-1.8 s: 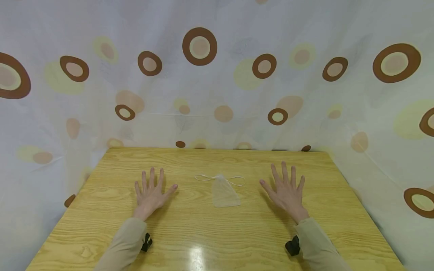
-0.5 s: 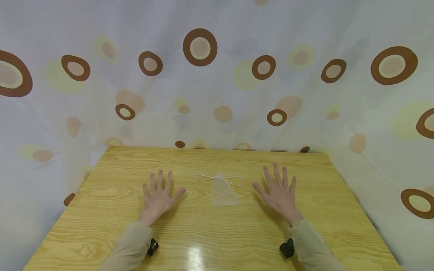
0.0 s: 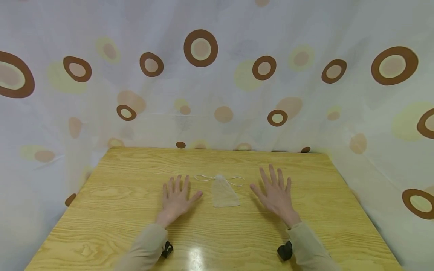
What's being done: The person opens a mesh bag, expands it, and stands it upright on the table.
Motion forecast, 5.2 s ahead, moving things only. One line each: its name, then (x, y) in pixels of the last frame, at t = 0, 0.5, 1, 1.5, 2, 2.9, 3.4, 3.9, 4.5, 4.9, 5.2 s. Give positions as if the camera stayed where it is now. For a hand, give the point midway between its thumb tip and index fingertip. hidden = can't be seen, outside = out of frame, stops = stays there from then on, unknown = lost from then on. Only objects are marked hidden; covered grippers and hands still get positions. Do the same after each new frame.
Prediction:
white mesh drawstring bag: (224, 193) (224, 193) (224, 193) (227, 189) (228, 195) (232, 199) (226, 203) (225, 208) (223, 210) (225, 208) (225, 204)
left hand: (201, 182) (217, 187) (223, 186) (222, 186) (224, 192) (228, 190) (228, 186) (229, 186) (229, 188) (229, 187) (223, 185)
right hand: (259, 175) (258, 178) (258, 181) (256, 183) (246, 181) (237, 186) (236, 187) (237, 188) (236, 187) (239, 187) (243, 184)

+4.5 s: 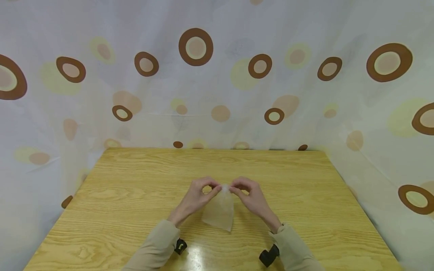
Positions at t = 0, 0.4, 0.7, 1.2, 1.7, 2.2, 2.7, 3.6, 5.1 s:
white mesh drawstring bag: (220, 209) (222, 207) (223, 203) (225, 204) (223, 205) (227, 209) (225, 209) (227, 213) (218, 224)
left hand: (226, 187) (226, 187) (221, 184) (223, 185) (227, 187) (226, 192) (225, 191) (228, 197) (223, 199)
right hand: (234, 186) (236, 186) (241, 183) (236, 184) (235, 187) (236, 190) (233, 191) (235, 196) (233, 200)

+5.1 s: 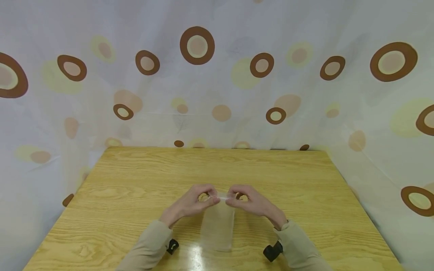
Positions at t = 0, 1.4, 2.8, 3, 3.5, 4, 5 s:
white mesh drawstring bag: (218, 224) (220, 221) (227, 209) (225, 198) (225, 198) (222, 193) (226, 201)
left hand: (223, 199) (216, 201) (217, 191) (214, 187) (216, 183) (211, 175) (224, 196)
right hand: (233, 200) (236, 201) (236, 184) (239, 184) (239, 186) (241, 184) (241, 178)

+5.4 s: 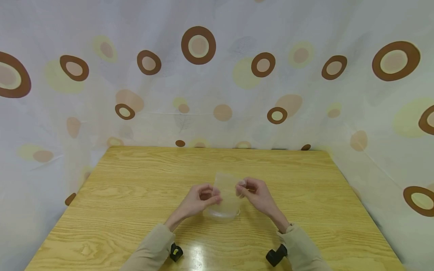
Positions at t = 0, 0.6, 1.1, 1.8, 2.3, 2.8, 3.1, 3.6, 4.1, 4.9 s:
white mesh drawstring bag: (225, 198) (226, 206) (228, 210) (232, 215) (231, 214) (232, 214) (230, 213) (233, 215) (233, 215) (226, 215)
right hand: (241, 187) (238, 191) (236, 191) (237, 192) (236, 190) (236, 191) (235, 190) (234, 192) (236, 192) (231, 191)

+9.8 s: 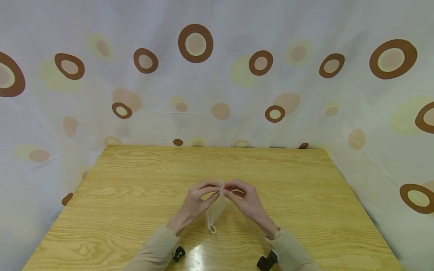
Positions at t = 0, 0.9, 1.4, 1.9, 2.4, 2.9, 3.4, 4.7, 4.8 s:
white mesh drawstring bag: (217, 209) (223, 206) (225, 206) (233, 208) (224, 207) (219, 208) (228, 209) stops
right hand: (228, 188) (235, 186) (235, 187) (235, 188) (236, 187) (233, 190) stops

